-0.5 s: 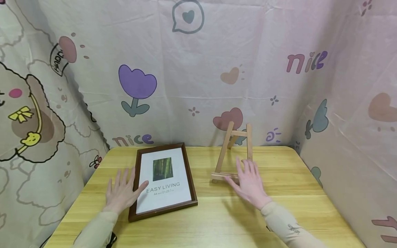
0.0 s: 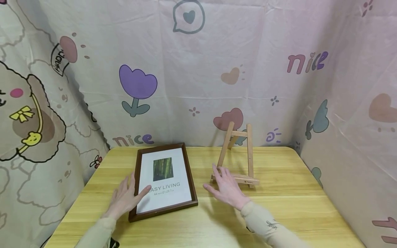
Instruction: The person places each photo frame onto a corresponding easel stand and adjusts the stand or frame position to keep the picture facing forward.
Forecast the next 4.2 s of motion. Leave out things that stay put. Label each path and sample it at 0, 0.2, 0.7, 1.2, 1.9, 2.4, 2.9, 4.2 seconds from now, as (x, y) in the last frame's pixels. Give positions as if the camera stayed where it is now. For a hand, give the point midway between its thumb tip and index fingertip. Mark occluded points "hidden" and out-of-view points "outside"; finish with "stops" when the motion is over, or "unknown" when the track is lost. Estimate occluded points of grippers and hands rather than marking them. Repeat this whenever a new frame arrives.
left hand: (135, 181) (135, 182) (135, 188) (134, 195) (133, 202) (133, 203) (132, 203) (132, 197)
right hand: (204, 176) (198, 177) (187, 183) (185, 189) (187, 194) (184, 195) (186, 193) (185, 188)

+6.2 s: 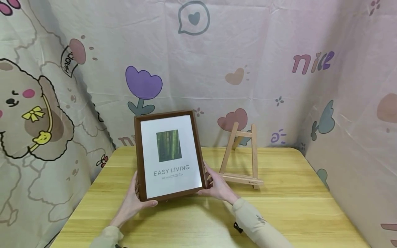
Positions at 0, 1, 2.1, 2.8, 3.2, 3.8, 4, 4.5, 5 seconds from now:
brown wooden photo frame: (170, 156) (181, 148) (200, 142) (213, 139) (219, 135) (227, 135) (230, 135) (235, 135) (238, 136)
left hand: (140, 186) (151, 180) (171, 173) (183, 167) (189, 164) (197, 161) (199, 161) (204, 160) (207, 160)
right hand: (196, 178) (209, 175) (228, 173) (240, 171) (246, 168) (252, 167) (254, 167) (258, 168) (261, 169)

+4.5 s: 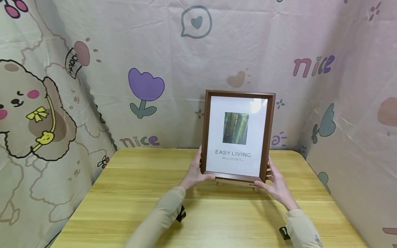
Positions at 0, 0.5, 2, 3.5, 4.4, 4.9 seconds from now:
brown wooden photo frame: (236, 137) (239, 138) (243, 140) stops
left hand: (205, 162) (208, 161) (213, 162) (213, 165) (213, 165) unknown

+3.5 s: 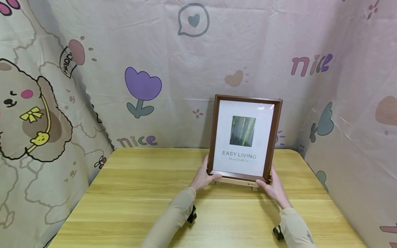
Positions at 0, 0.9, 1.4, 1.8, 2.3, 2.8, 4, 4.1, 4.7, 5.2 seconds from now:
brown wooden photo frame: (242, 140) (242, 140) (241, 140) (239, 140) (237, 140) (234, 139) (226, 139) (225, 139) (221, 139) (217, 139)
small light wooden easel stand: (236, 182) (237, 182) (236, 182) (234, 182) (232, 181) (230, 181) (224, 182) (223, 182) (219, 181) (216, 181)
right hand: (261, 171) (261, 171) (261, 171) (258, 170) (257, 171) (254, 171) (247, 169) (246, 168) (241, 168) (238, 168)

